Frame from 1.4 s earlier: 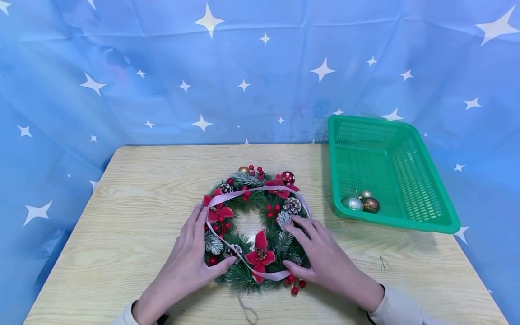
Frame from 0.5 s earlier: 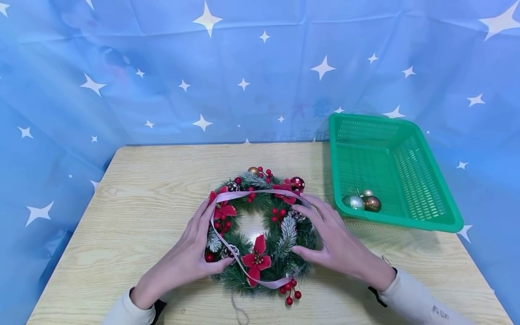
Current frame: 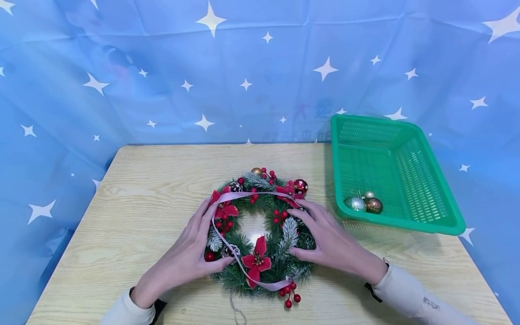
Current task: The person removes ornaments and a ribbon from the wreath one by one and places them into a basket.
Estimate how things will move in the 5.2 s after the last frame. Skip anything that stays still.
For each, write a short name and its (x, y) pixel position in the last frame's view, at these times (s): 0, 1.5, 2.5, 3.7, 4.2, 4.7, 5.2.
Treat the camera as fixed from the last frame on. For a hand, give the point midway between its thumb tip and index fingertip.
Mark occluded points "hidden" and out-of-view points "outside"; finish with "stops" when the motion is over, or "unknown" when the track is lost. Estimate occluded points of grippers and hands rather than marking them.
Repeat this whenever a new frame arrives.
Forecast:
red polka-dot ball ornament: (301, 187) (306, 195) (309, 202) (310, 210) (312, 211) (313, 216) (314, 215)
gold ball ornament: (257, 172) (265, 174) (272, 175) (275, 178) stops
right hand: (294, 230) (290, 239) (311, 215) (314, 209) (316, 214) stops

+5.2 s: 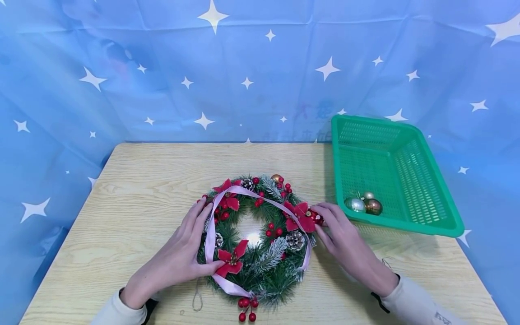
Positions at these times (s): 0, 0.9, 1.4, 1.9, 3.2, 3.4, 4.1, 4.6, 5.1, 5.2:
red polka-dot ball ornament: (315, 216) (317, 207) (330, 196) (348, 186) (359, 183) (359, 185) (361, 189) stops
right hand: (319, 218) (321, 209) (335, 199) (353, 189) (362, 183) (361, 186) (361, 190) (361, 189) (362, 185) (363, 184)

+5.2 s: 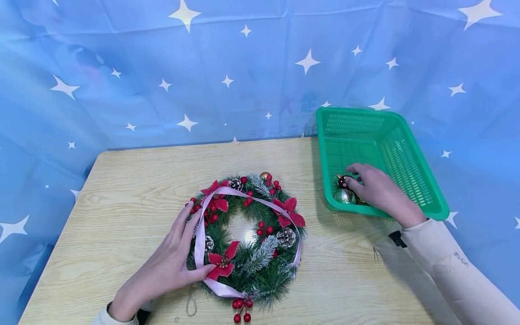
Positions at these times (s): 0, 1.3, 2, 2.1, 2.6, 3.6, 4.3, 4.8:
gold ball ornament: (266, 177) (266, 177) (266, 177) (266, 177) (271, 181) (277, 185) (283, 188) (285, 192)
pale pink ribbon loop: (256, 200) (256, 200) (257, 200) (257, 200) (258, 201) (261, 205) (265, 205) (265, 208)
right hand: (351, 176) (297, 215) (284, 223) (284, 224) (284, 227) (285, 230) (284, 216) (280, 223)

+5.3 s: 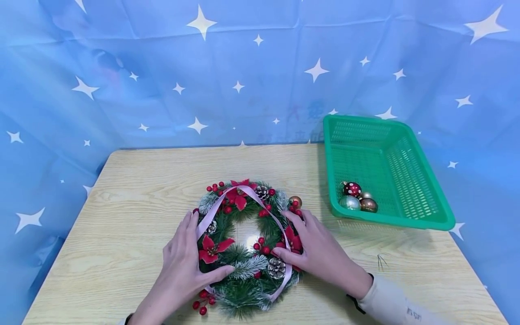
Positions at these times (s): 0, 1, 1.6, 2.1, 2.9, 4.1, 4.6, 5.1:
gold ball ornament: (295, 202) (298, 208) (298, 208) (301, 211) (304, 210) (312, 191) (326, 183) (345, 183)
right hand: (284, 229) (301, 210) (305, 204) (306, 215) (307, 213) (317, 194) (331, 188) (351, 186)

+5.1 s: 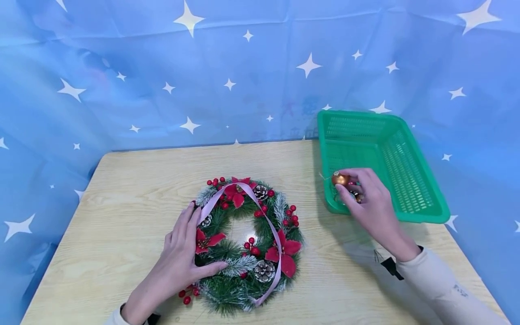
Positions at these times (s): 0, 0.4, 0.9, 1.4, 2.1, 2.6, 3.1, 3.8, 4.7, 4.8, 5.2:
gold ball ornament: (340, 180) (352, 177) (355, 180) (357, 184) (357, 188) stops
right hand: (347, 182) (356, 180) (358, 180) (359, 184) (360, 187) (360, 187) (360, 181) (343, 184) (302, 209) (297, 212) (288, 216)

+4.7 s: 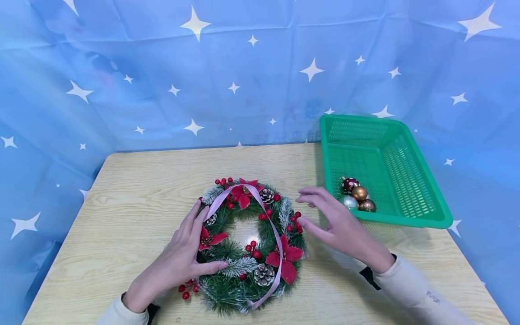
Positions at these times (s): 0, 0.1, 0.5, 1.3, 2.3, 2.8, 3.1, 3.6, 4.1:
pale pink ribbon loop: (271, 220) (271, 220) (271, 220) (272, 225) (274, 232) (276, 233) (276, 233) (275, 240) (273, 243)
right hand: (305, 211) (300, 214) (291, 218) (287, 222) (293, 222) (287, 211) (287, 211) (290, 218) (293, 221)

